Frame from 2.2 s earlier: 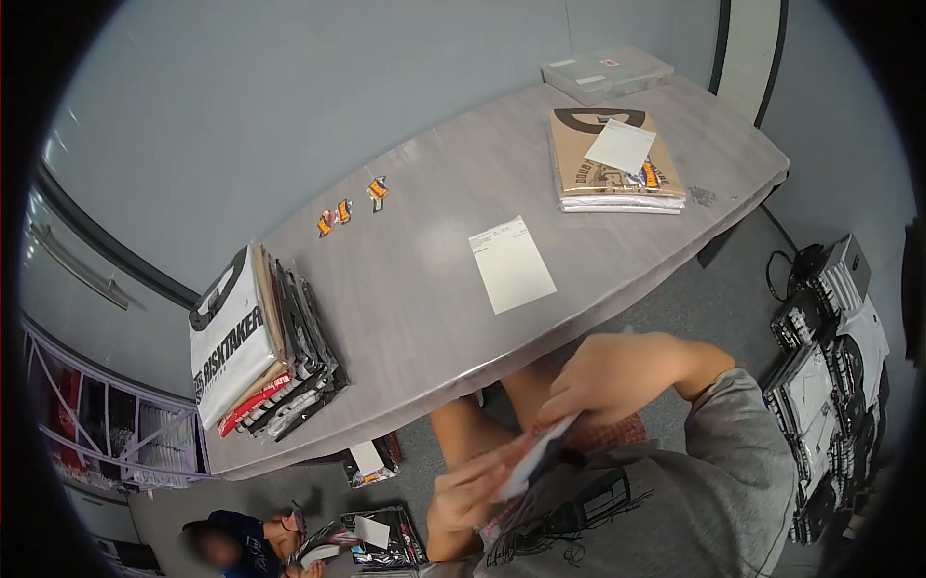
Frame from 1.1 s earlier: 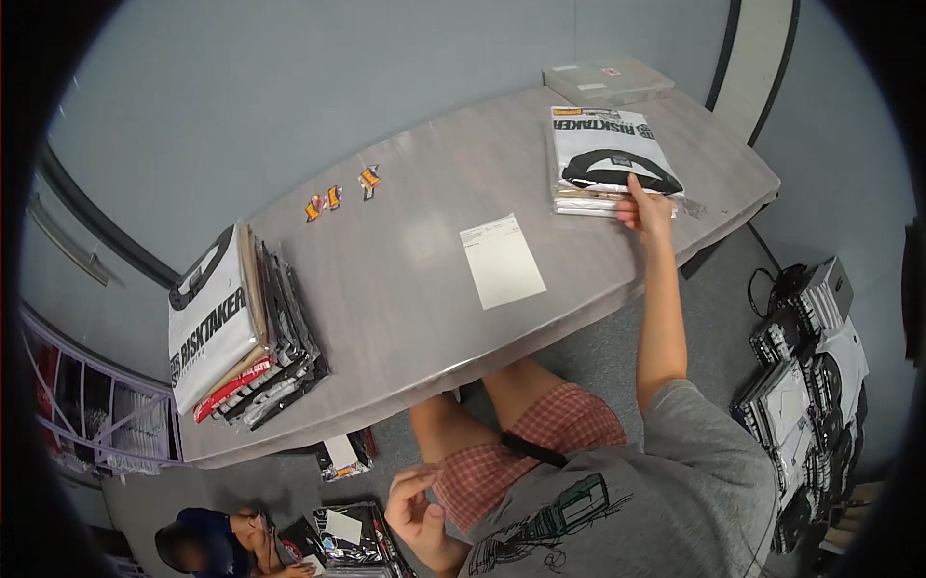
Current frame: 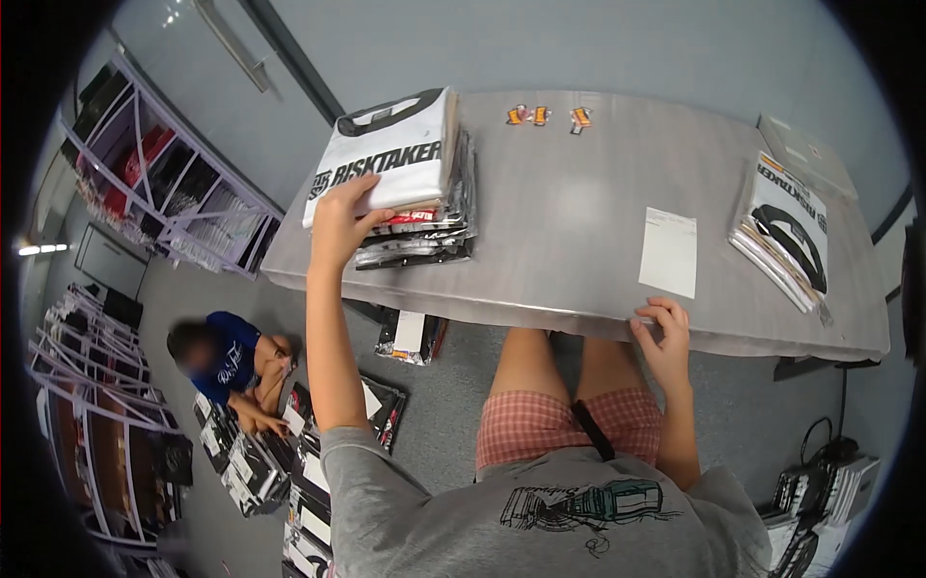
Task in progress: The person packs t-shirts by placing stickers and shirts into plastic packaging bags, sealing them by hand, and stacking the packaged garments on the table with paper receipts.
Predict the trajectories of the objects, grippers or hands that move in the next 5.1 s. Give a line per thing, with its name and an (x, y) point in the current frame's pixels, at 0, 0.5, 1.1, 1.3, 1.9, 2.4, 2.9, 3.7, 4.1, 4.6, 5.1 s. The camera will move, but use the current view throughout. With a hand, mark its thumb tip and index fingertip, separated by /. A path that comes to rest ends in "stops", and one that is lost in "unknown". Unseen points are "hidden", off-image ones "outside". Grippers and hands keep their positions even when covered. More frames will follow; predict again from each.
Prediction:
white Risktaker t-shirt in clear bag: (383, 156) (350, 183) (641, 237) (677, 268) (755, 263) (769, 237) (743, 278) (599, 378) (556, 406) stops
white paper receipt: hidden hidden hidden hidden (516, 352) (516, 358) (407, 306) (375, 152) stops
left hand: (388, 212)/(374, 178) (326, 196)/(327, 192) (492, 341)/(452, 344) (490, 356)/(500, 367) (513, 388)/(512, 386) (530, 375)/(527, 366) (389, 311)/(374, 300) (463, 346)/(461, 260) (515, 447)/(516, 446) (574, 399)/(582, 378) (576, 399)/(582, 378)
right hand: (637, 322)/(645, 313) (589, 292)/(570, 290) (712, 244)/(691, 223) (739, 277)/(718, 255) (799, 292)/(808, 265) (803, 257)/(801, 237) (766, 305)/(759, 281) (673, 421)/(655, 401) (633, 390)/(622, 384) (638, 397)/(644, 392) (630, 430)/(640, 419)

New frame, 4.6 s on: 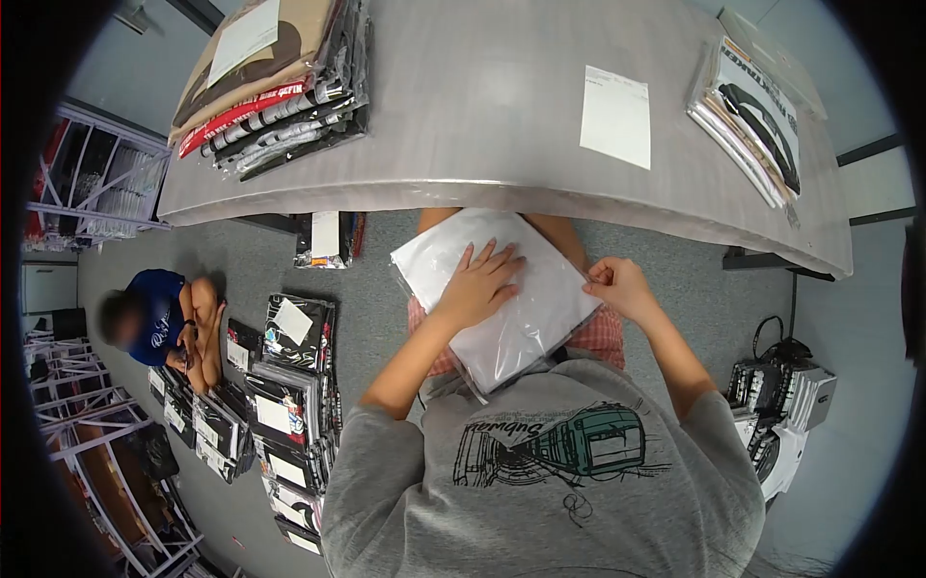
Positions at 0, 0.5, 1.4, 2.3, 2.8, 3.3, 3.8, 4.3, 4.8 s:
white Risktaker t-shirt in clear bag: (496, 296) (494, 301) (505, 296) (508, 292) (522, 294) (523, 292) (527, 291) (525, 293) (524, 281)
left hand: (513, 289)/(520, 263) (515, 289)/(520, 263) (509, 286)/(514, 261) (433, 253)/(439, 251) (485, 232)/(477, 223) (486, 234)/(479, 225) (488, 236)/(481, 228) (478, 240)/(470, 228) (473, 241)/(463, 234)
right hand: (588, 284)/(595, 278) (585, 326)/(596, 313) (548, 398)/(542, 394) (662, 264)/(647, 264) (617, 324)/(596, 317) (516, 364)/(503, 347) (505, 354)/(506, 347) (702, 292)/(710, 295) (434, 10)/(459, 18)

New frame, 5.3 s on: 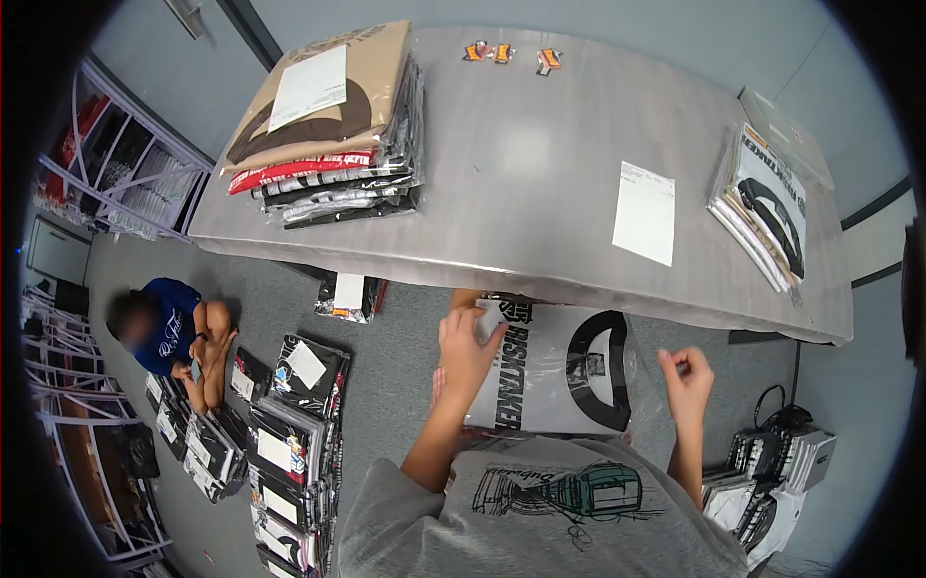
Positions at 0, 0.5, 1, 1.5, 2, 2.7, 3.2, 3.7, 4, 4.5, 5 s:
white Risktaker t-shirt in clear bag: (550, 367) (550, 367) (553, 372) (560, 373) (636, 391) (568, 478) (569, 427) (558, 328) (558, 320) (562, 380) (567, 302)
bunch of colorful stickers: (548, 61) (548, 61) (548, 61) (548, 61) (548, 61) (548, 61) (548, 61) (544, 63) (543, 66) (548, 80) (544, 55)
left hand: (502, 320)/(483, 312) (485, 124)/(462, 99) (569, 367)/(554, 332) (642, 335)/(635, 294) (600, 342)/(588, 298) (469, 526)/(477, 518) (465, 504)/(467, 495) (438, 430)/(446, 407) (446, 413)/(458, 387) (456, 487)/(480, 461) (437, 435)/(449, 413)
right hand: (663, 354)/(672, 362) (673, 360)/(674, 373) (655, 414)/(641, 421) (668, 399)/(663, 390) (769, 436)/(756, 408) (694, 527)/(638, 568) (564, 104)/(575, 99) (545, 69)/(558, 52) (549, 82)/(543, 59) (554, 96)/(540, 64) (546, 67)/(537, 37)

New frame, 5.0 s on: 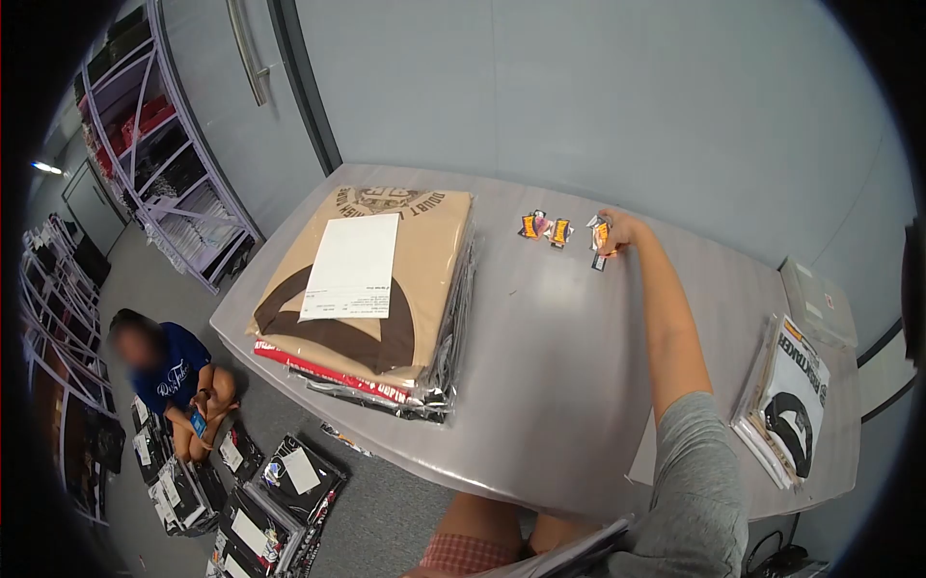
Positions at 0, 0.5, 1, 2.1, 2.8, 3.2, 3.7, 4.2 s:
white Risktaker t-shirt in clear bag: (567, 556) (552, 538) outside outside outside (651, 485) (576, 449) (579, 456)
bunch of colorful stickers: (602, 238) (607, 238) (561, 358) hidden hidden hidden hidden hidden
left hand: outside outside outside outside outside/(388, 546) (484, 461)/(489, 422) (487, 469)/(484, 483) (478, 480)/(486, 484)
right hand: (602, 254)/(598, 211) (608, 252)/(603, 228) (569, 368)/(545, 331) (607, 575)/(596, 549) (744, 542)/(728, 526) (807, 437)/(795, 425) (648, 483)/(649, 483) (582, 528)/(604, 503)

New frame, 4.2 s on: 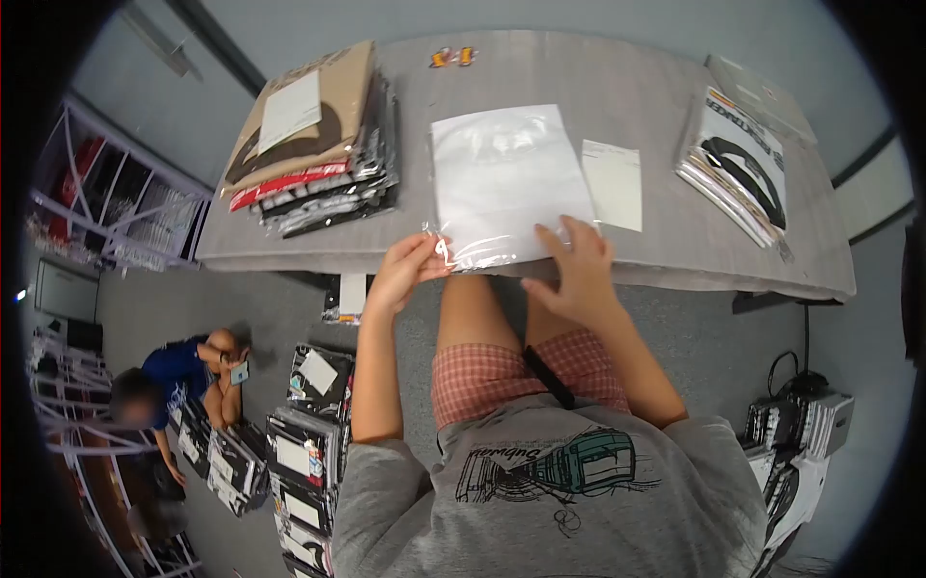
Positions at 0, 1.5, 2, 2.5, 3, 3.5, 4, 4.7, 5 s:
white Risktaker t-shirt in clear bag: (511, 185) (553, 475) (488, 495) (553, 358) (563, 273) (750, 130) (748, 152) stops
white paper receipt: (613, 184) (613, 184) (613, 184) (613, 184) (613, 184) (613, 184) (613, 184) (604, 210) (769, 124)
bunch of colorful stickers: hidden hidden hidden hidden (594, 348) (756, 162) (756, 174) stops
left hand: (432, 238)/(444, 246) (478, 539)/(651, 475) (507, 542)/(618, 470) (426, 412)/(440, 362) (486, 380)/(441, 297) (534, 368)/(542, 330) (548, 361)/(553, 339) (510, 327)/(531, 325) (514, 324)/(535, 321)
right hand: (547, 264)/(552, 224) (637, 317)/(555, 307) (527, 342)/(485, 354) (578, 329)/(551, 332) (656, 290)/(651, 280) (794, 174)/(792, 171) (787, 194)/(785, 200) (609, 275)/(610, 231) (772, 185)/(769, 162)

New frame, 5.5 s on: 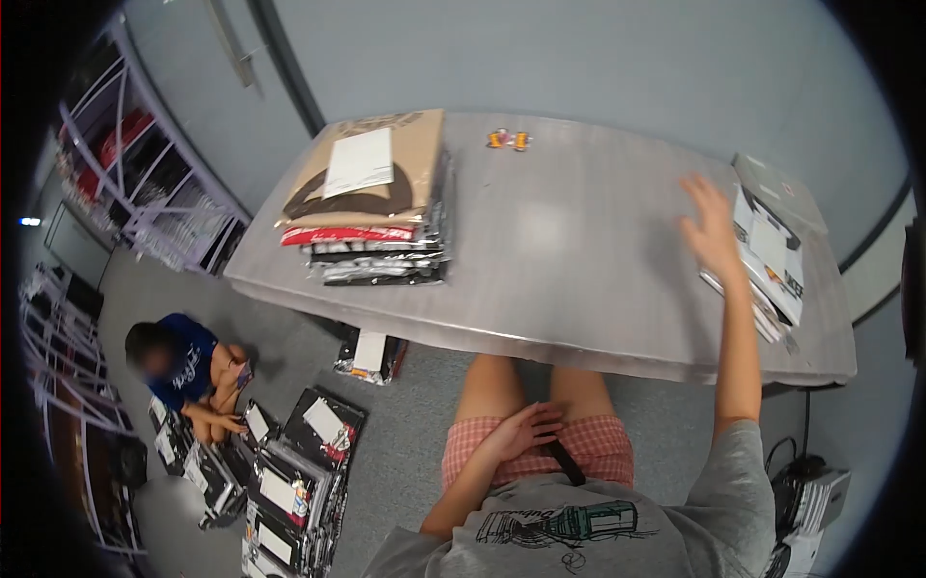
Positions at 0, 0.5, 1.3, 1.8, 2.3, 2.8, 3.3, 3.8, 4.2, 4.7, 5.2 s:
white paper receipt: (359, 162) (360, 159) (546, 230) (645, 281) (648, 294) (647, 295) (616, 280) (616, 278) (623, 283) stops
tan t-shirt in clear bag: (366, 171) (362, 171) (546, 279) (523, 418) (520, 434) (534, 433) (532, 431) stops
left hand: (534, 402)/(554, 403) (531, 408)/(551, 406) (457, 386)/(415, 328) (422, 397)/(442, 392) (504, 386)/(489, 361) (542, 383)/(519, 358) (540, 382)/(519, 355) (549, 414)/(531, 384) (555, 405)/(540, 373) unknown
right hand: (683, 222)/(685, 187) (355, 237)/(348, 183) (671, 288)/(649, 259) (675, 320)/(670, 311) (593, 412)/(599, 401) (632, 338)/(657, 314) (632, 312)/(619, 300) (599, 324)/(604, 317) (611, 424)/(620, 418) (612, 410)/(616, 410) (604, 433)/(611, 426)

